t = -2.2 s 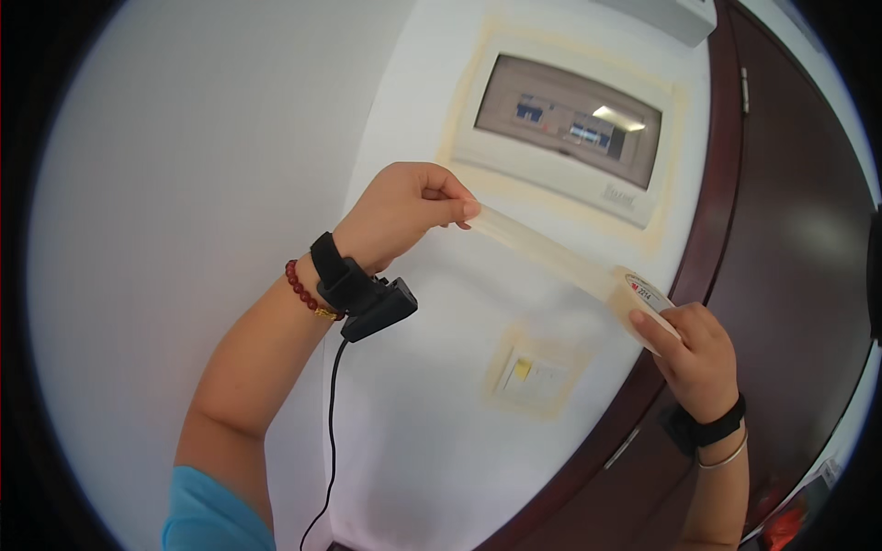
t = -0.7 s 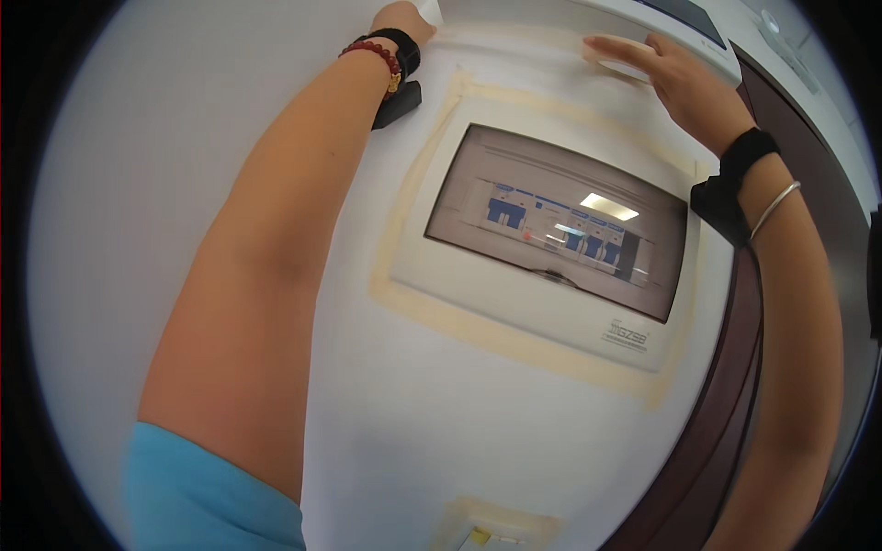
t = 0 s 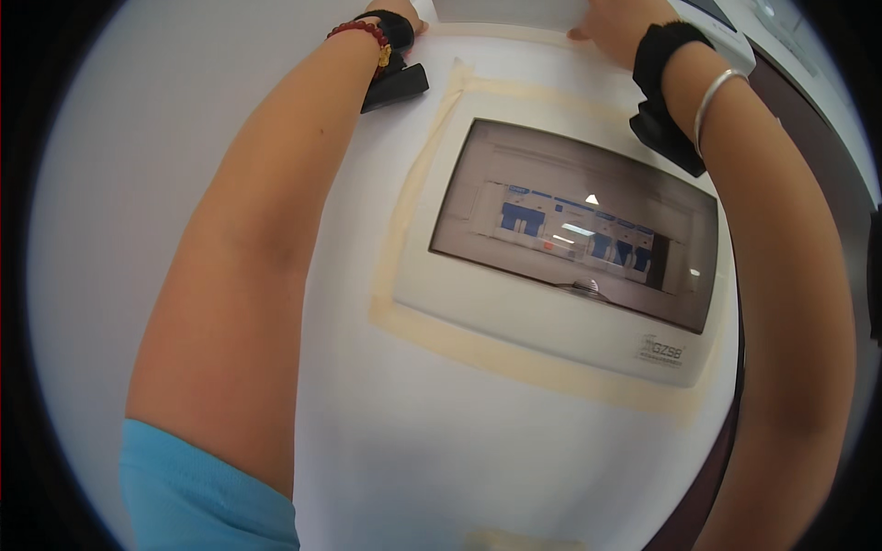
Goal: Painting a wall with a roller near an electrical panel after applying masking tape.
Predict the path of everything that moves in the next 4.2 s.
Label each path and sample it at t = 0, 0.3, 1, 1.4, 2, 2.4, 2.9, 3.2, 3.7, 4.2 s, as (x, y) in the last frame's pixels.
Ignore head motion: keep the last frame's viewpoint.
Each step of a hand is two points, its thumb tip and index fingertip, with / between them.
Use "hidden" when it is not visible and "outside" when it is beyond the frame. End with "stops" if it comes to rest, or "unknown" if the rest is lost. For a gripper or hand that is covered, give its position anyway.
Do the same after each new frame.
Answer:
roll of beige masking tape: hidden hidden (621, 41) (593, 26) (690, 67) (674, 68) hidden hidden hidden (633, 18)
left hand: (421, 28)/(402, 35) (435, 17)/(421, 14) (490, 43)/(476, 21) (436, 38)/(418, 20) (369, 36)/(353, 22) (342, 27)/(333, 15) (283, 26)/(322, 12) outside (546, 11)/(567, 12) (546, 15)/(546, 11)
right hand: (608, 43)/(610, 43) (621, 34)/(629, 37) (622, 21)/(601, 6) (631, 30)/outside (712, 65)/(663, 26) (682, 49)/(635, 36) (675, 42)/(656, 46) (656, 19)/(664, 28) (636, 3)/(645, 1) outside

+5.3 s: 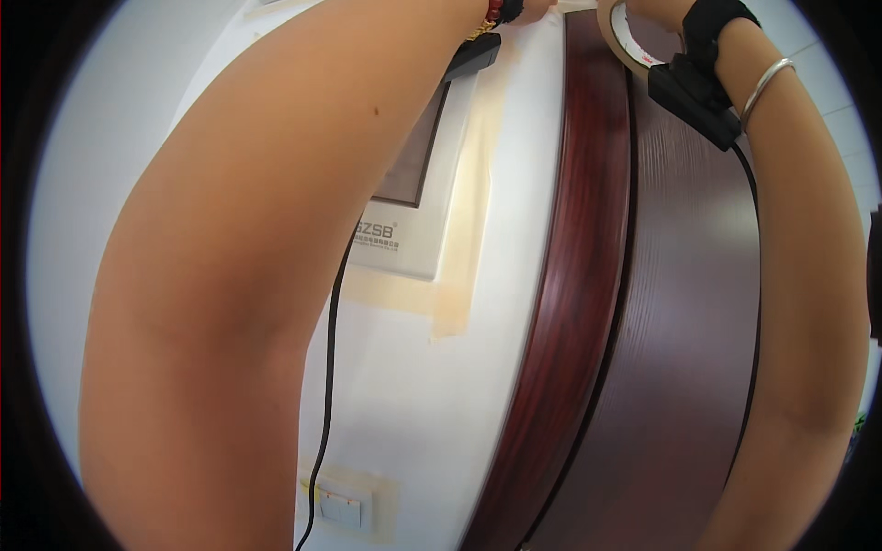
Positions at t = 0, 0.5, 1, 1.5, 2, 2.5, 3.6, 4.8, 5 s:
roll of beige masking tape: (633, 37) (627, 60) (673, 242) outside hidden hidden hidden hidden hidden
left hand: (533, 10)/(539, 11) (513, 12)/(538, 7) outside outside unknown
right hand: (628, 8)/(614, 2) (625, 16)/(634, 21) (706, 217)/(667, 167) outside unknown

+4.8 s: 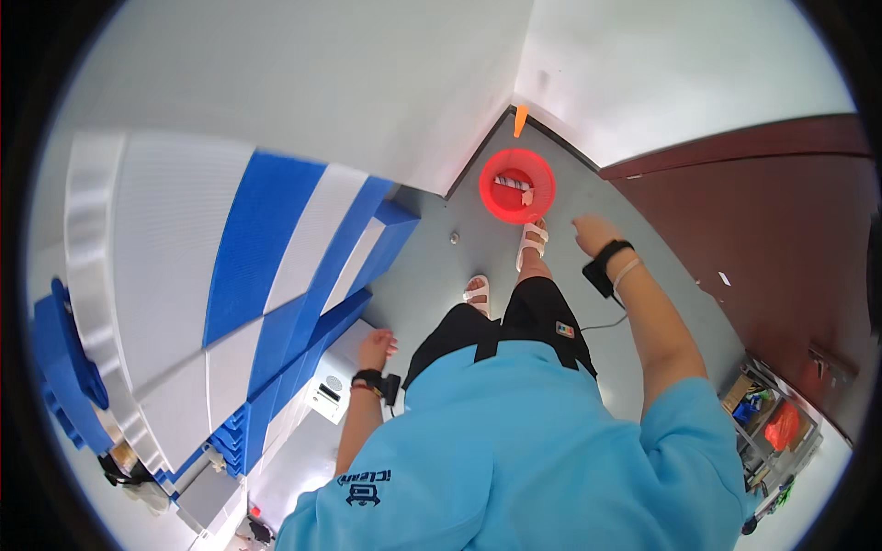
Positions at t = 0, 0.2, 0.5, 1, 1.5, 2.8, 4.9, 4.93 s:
striped paint roller with orange handle: (517, 154) (517, 154) (515, 151) (521, 161) (569, 174) (754, 132) (839, 153) (839, 154)
left hand: (387, 334)/(390, 333) (414, 348)/(415, 346) (437, 378)/(438, 377) (458, 396)/(460, 395) (427, 341)/(429, 341) (419, 244)/(414, 252) (422, 219)/(418, 229) (422, 219)/(418, 230)
right hand: (578, 234)/(574, 224) (541, 168)/(543, 162) (506, 127)/(503, 124) (528, 156)/(536, 151) (618, 203)/(619, 206) (652, 310)/(652, 308) (723, 238)/(707, 240) (722, 238)/(707, 239)

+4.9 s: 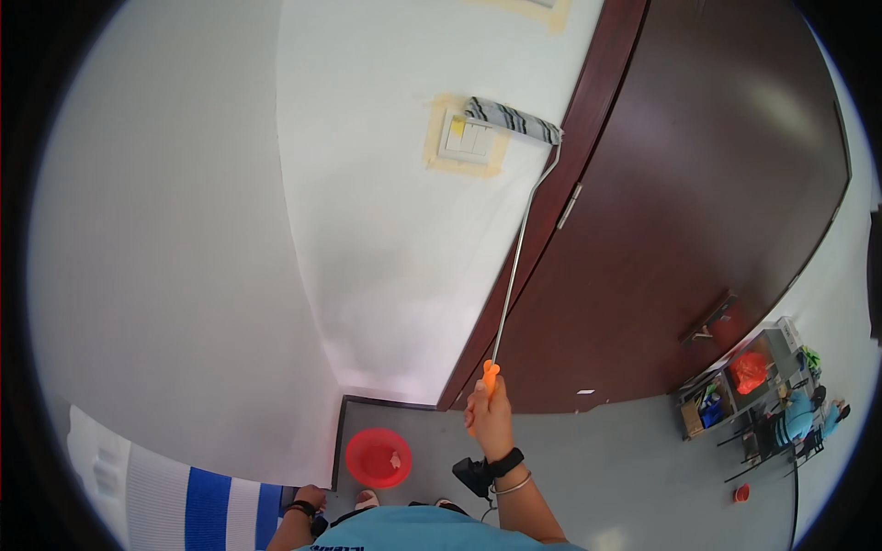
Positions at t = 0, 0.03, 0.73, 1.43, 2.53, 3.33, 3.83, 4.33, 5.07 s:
striped paint roller with orange handle: (518, 251) (518, 251) (562, 169) (533, 221) (498, 156) (487, 209) (477, 240) (477, 208) (461, 188)
left hand: (323, 495)/(325, 504) (323, 495)/(325, 505) (322, 499)/(320, 505) (323, 502)/(322, 510) (323, 509)/(321, 510) (320, 492)/(324, 500) (323, 499)/(320, 500) (311, 483)/(308, 483) (305, 490)/(303, 486)
right hand: (479, 381)/(476, 389) (479, 381)/(476, 389) (523, 317)/(513, 328) (498, 352)/(492, 362) (467, 299)/(460, 315) (450, 351)/(450, 358) (443, 381)/(446, 393) (446, 352)/(445, 363) (421, 321)/(420, 323)

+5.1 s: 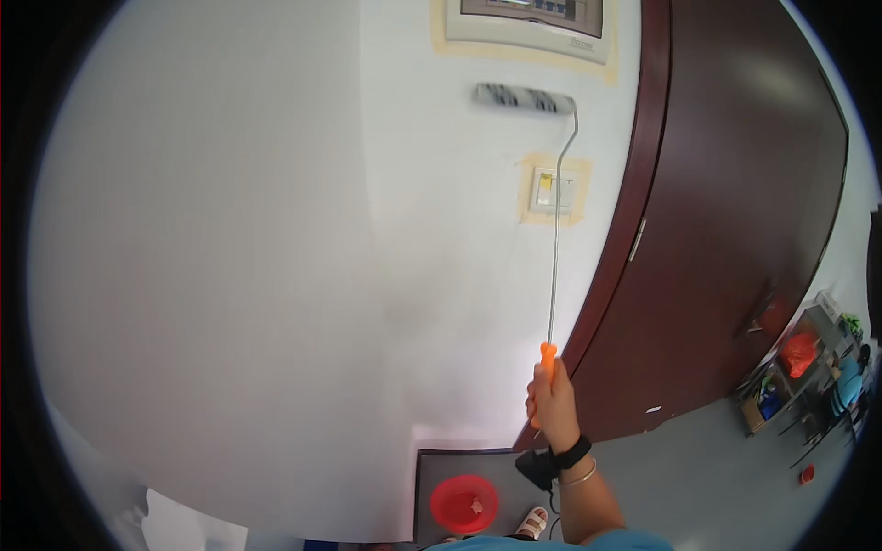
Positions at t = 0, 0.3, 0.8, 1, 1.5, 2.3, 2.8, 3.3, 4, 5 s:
striped paint roller with orange handle: (557, 237) (560, 276) (534, 207) (508, 189) (482, 203) (475, 257) (473, 282) (431, 196) (442, 189) (445, 279)
left hand: (392, 544)/(388, 541) (416, 537)/(415, 534) (510, 374)/(507, 347) (508, 346)/(495, 317) (477, 344)/(483, 331) (459, 394)/(472, 410) (462, 417)/(474, 430) (434, 354)/(449, 373) (439, 322)/(460, 348) (434, 407)/(453, 428)
right hand: (539, 363)/(534, 365) (546, 407)/(544, 399) (527, 348)/(521, 355) (505, 323)/(499, 333) (498, 320)/(487, 324) (470, 407)/(456, 396) (473, 430)/(457, 422) (557, 456)/(545, 451) (567, 461)/(557, 459) (551, 469)/(545, 467)

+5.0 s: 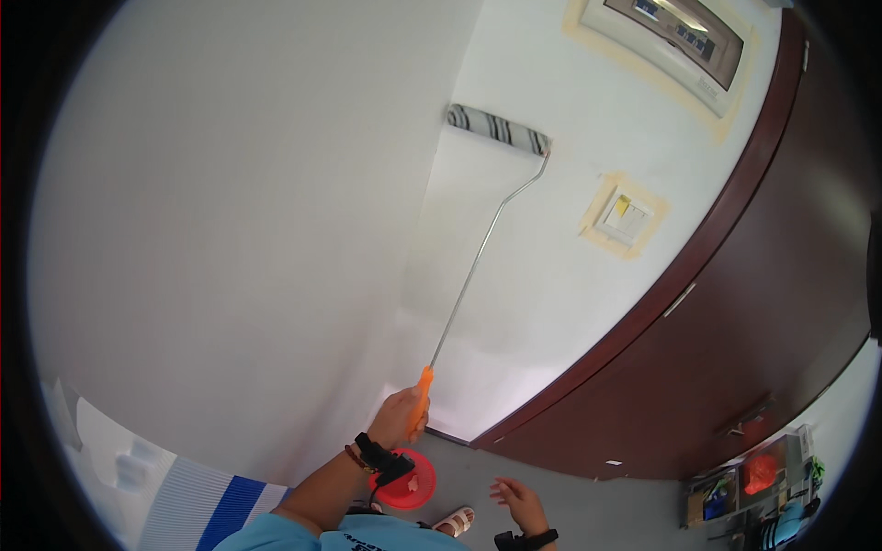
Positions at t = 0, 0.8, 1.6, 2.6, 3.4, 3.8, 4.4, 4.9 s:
striped paint roller with orange handle: (478, 258) (445, 331) (417, 385) (533, 248) (522, 263) (544, 254) (529, 289) (502, 337)
left hand: (416, 384)/(426, 411) (382, 439)/(390, 460) (379, 466)/(390, 487) (488, 380)/(492, 397) (473, 387)/(476, 405) (485, 376)/(486, 393) (480, 406)/(481, 422) (454, 442)/(457, 455)
right hand: (501, 485)/(496, 480) (493, 489)/(490, 487) (522, 484)/(517, 479) (531, 488)/(526, 483) (532, 494)/(528, 489) (530, 490)/(526, 484) (527, 494)/(524, 489) (522, 496)/(519, 492)

